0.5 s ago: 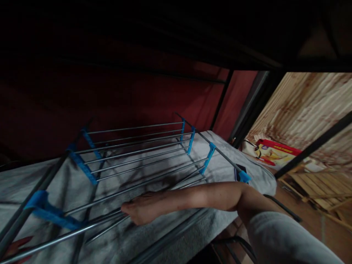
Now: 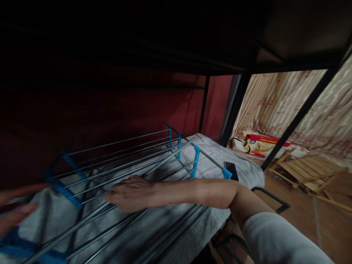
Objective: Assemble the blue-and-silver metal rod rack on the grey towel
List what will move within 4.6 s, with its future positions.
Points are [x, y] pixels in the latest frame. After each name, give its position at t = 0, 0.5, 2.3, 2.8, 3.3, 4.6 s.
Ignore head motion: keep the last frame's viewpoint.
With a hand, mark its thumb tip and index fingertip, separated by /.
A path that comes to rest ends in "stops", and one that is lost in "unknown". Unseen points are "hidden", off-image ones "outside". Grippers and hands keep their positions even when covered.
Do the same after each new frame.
silver metal rod: [118, 198] [137, 176] [142, 181] [143, 182] [145, 183] [144, 177]
blue-and-silver metal rack: [132, 187] [132, 187] [143, 182] [143, 182] [145, 182] [154, 176]
right hand: [118, 199]/[114, 205] [179, 142]/[175, 138] [196, 148]/[197, 152] [196, 148]/[198, 152] [196, 148]/[196, 153] [155, 177]/[147, 178]

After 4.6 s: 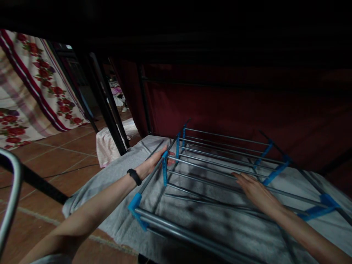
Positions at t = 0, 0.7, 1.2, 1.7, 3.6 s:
silver metal rod: [227, 173] [227, 179] [227, 177] [229, 177] [228, 180]
blue-and-silver metal rack: [223, 176] [223, 180] [224, 179] [224, 178] [223, 184]
left hand: [168, 145]/[173, 156] [172, 151]/[172, 160] unknown
right hand: [239, 182]/[229, 175] [239, 187]/[230, 179] [241, 185]/[232, 177] [242, 185]/[232, 177] [232, 183]/[234, 185]

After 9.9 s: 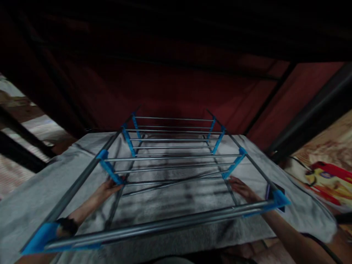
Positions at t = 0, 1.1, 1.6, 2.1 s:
right hand: [236, 186]/[231, 184] [266, 154]/[265, 151] [206, 165]/[200, 158] [212, 157]/[209, 157]

